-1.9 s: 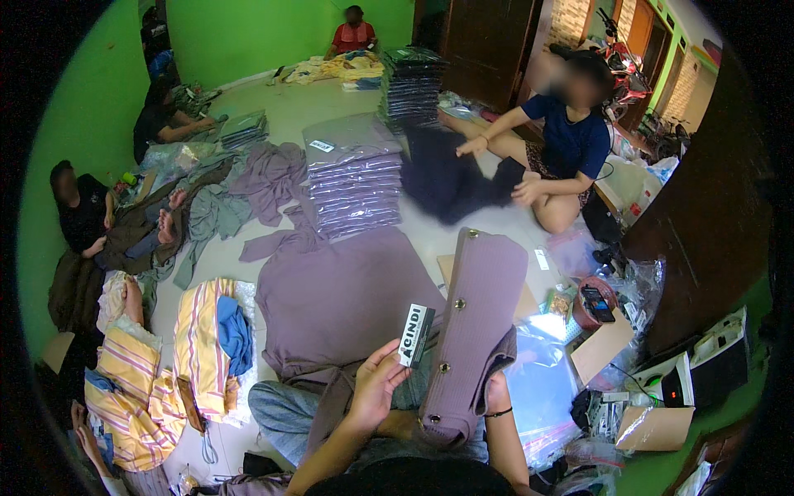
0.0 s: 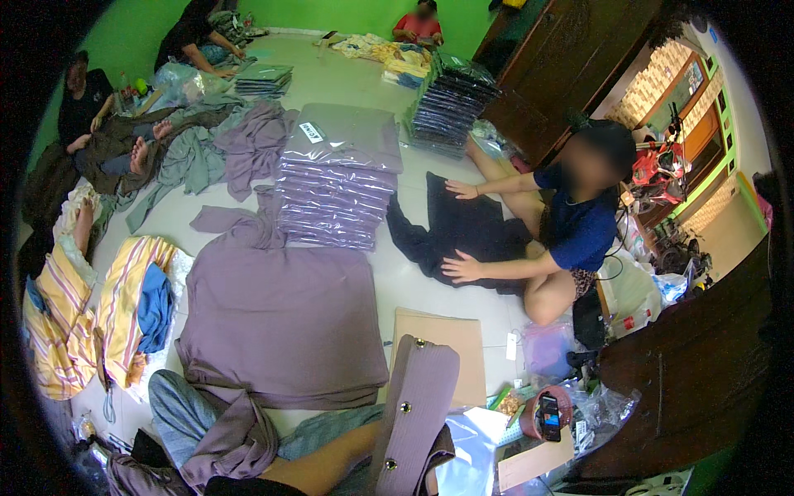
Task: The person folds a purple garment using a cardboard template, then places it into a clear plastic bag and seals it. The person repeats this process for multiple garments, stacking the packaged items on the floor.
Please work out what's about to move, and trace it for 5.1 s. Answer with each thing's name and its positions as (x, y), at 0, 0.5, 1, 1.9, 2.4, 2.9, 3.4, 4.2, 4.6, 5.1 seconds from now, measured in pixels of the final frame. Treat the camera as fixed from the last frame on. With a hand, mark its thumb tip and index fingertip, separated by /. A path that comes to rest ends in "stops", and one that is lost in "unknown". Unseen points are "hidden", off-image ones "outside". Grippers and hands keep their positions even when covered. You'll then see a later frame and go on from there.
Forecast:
folded purple buttoned garment: hidden hidden (388, 419) (339, 400) (332, 385) (365, 394) (405, 412) (399, 413) (385, 413) (313, 431)
clear plastic bag: hidden hidden (334, 347) (270, 288) (274, 287) (277, 292) (275, 252) (288, 334) (282, 316) (284, 307)
left hand: (399, 434)/(397, 418) (399, 433)/(395, 416) (297, 322)/(280, 309) (301, 344)/(296, 340) (298, 340)/(295, 336) (303, 343)/(299, 337) (226, 262)/(228, 264) (250, 366)/(255, 344) (273, 364)/(275, 351) (291, 358)/(290, 357)

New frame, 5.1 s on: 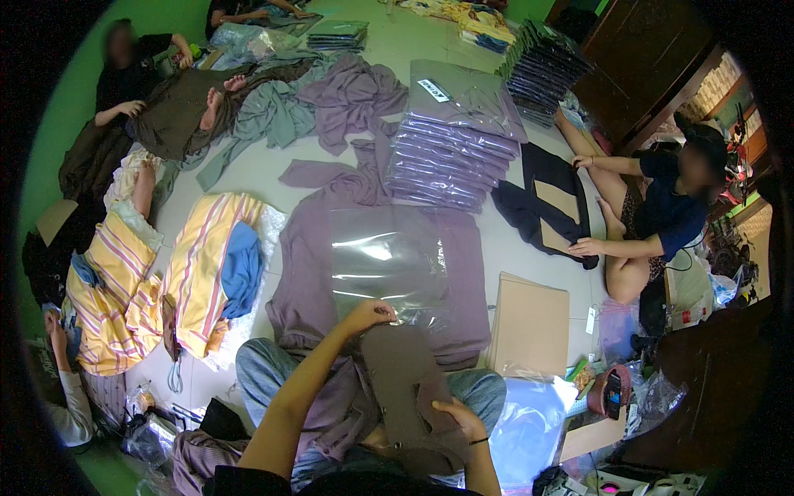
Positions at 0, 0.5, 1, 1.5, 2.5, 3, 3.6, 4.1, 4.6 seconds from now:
folded purple buttoned garment: (412, 394) (421, 388) (418, 357) (422, 353) (404, 313) (409, 293) (411, 298) (418, 295) (405, 299)
clear plastic bag: (388, 267) (396, 285) (390, 312) (397, 306) (394, 283) (394, 276) (393, 282) (399, 278) (389, 282)
left hand: (393, 319)/(392, 317) (414, 337)/(412, 334) (438, 383)/(437, 377) (457, 412)/(456, 396) (395, 334)/(391, 328) (385, 327)/(390, 328) (387, 327)/(389, 327) (388, 325)/(391, 326) (375, 320)/(380, 322)
right hand: (435, 403)/(433, 395) (437, 388)/(433, 381) (441, 380)/(439, 367) (447, 396)/(451, 377) (416, 334)/(419, 326) (428, 328)/(431, 295) (429, 323)/(438, 287) (430, 322)/(436, 300) (398, 339)/(401, 320)

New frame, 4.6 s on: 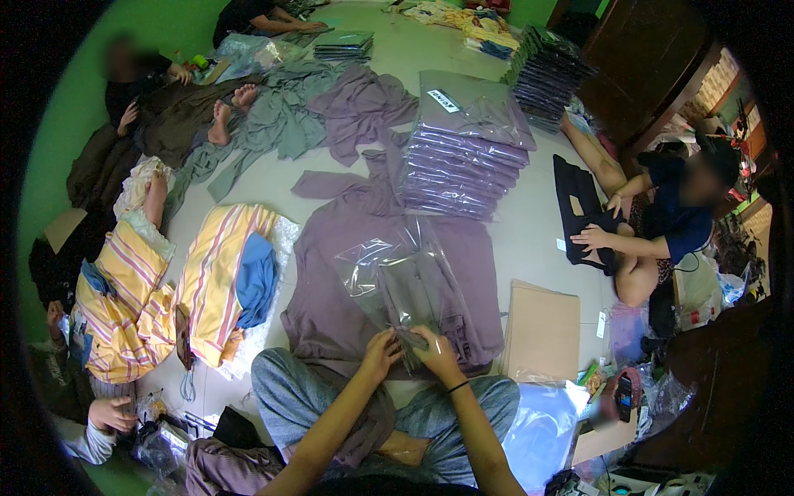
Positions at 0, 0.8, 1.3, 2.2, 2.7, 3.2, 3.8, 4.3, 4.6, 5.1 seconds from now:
folded purple buttoned garment: (419, 308) (405, 319) (406, 303) (405, 299) (410, 327) (413, 307) (407, 289) stops
clear plastic bag: (403, 291) (398, 301) (403, 283) (404, 286) (410, 316) (413, 296) (407, 289) stops
left hand: (389, 329)/(395, 331) (395, 340)/(378, 339) (368, 314)/(359, 312) (340, 317)/(345, 318) (296, 212)/(311, 212) (324, 299)/(332, 300) (348, 332)/(348, 333) (348, 337)/(352, 339) (348, 336)/(350, 339) (333, 332)/(333, 327)
right hand: (413, 347)/(415, 329) (435, 358)/(444, 327) (469, 312)/(473, 310) (464, 329)/(461, 326) (548, 281)/(539, 269) (509, 313)/(504, 304) (365, 347)/(364, 339) (352, 344)/(356, 340) (350, 343)/(354, 341) (554, 371)/(555, 370)

